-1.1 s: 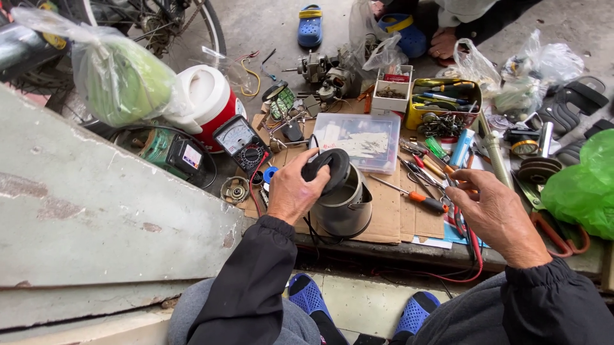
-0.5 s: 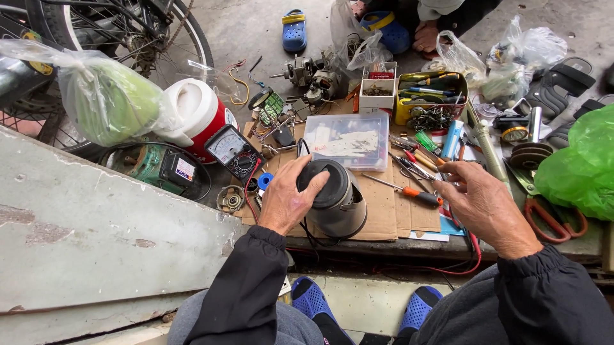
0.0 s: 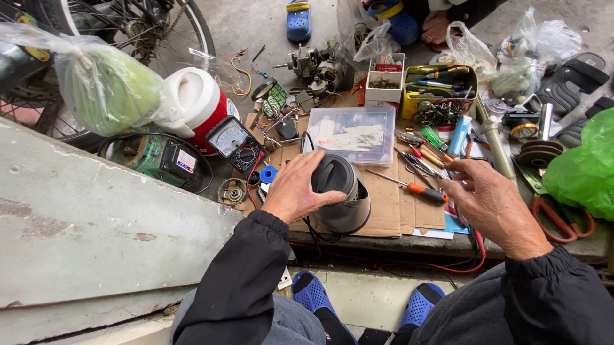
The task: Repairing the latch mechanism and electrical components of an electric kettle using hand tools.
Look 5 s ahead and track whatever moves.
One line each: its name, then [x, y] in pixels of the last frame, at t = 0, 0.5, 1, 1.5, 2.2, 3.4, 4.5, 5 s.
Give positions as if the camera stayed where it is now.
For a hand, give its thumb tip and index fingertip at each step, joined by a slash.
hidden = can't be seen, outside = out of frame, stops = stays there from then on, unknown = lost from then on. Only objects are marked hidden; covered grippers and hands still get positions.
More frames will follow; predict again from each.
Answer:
stainless steel electric kettle with black lid and cord: [341, 196] [337, 197] [335, 198] [332, 196] [336, 198] [329, 196] [357, 189] [352, 169]
left hand: [341, 199]/[321, 152] [333, 187]/[316, 150] [323, 179]/[311, 151] [317, 174]/[309, 146] [307, 165]/[311, 149] [258, 179]/[261, 165] [315, 208]/[315, 189] [314, 184]/[310, 164]
right hand: [444, 184]/[449, 167] [441, 187]/[447, 169] [436, 190]/[441, 172] [435, 190]/[441, 172] [438, 191]/[443, 178] [449, 200]/[455, 182] [382, 200]/[377, 199] [382, 176]/[375, 181]

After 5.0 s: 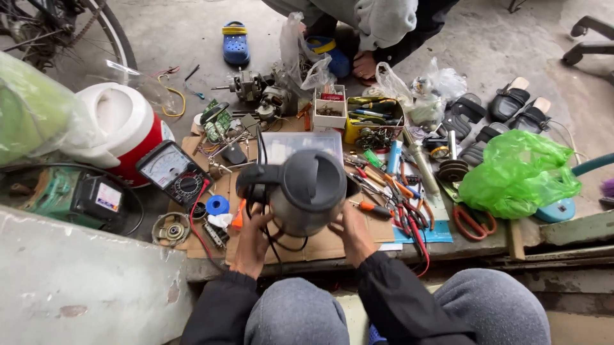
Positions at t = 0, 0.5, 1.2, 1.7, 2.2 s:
stainless steel electric kettle with black lid and cord: [307, 195] [311, 121] [321, 114] [327, 106] hidden
left hand: [270, 215]/[260, 193] [259, 137]/[256, 129] [277, 107]/[292, 113] [284, 91]/[296, 86] [208, 215]/[212, 211]
right hand: [337, 199]/[328, 204] [342, 135]/[327, 151] [362, 116]/[340, 114] [368, 109]/[344, 105] [379, 156]/[380, 150]

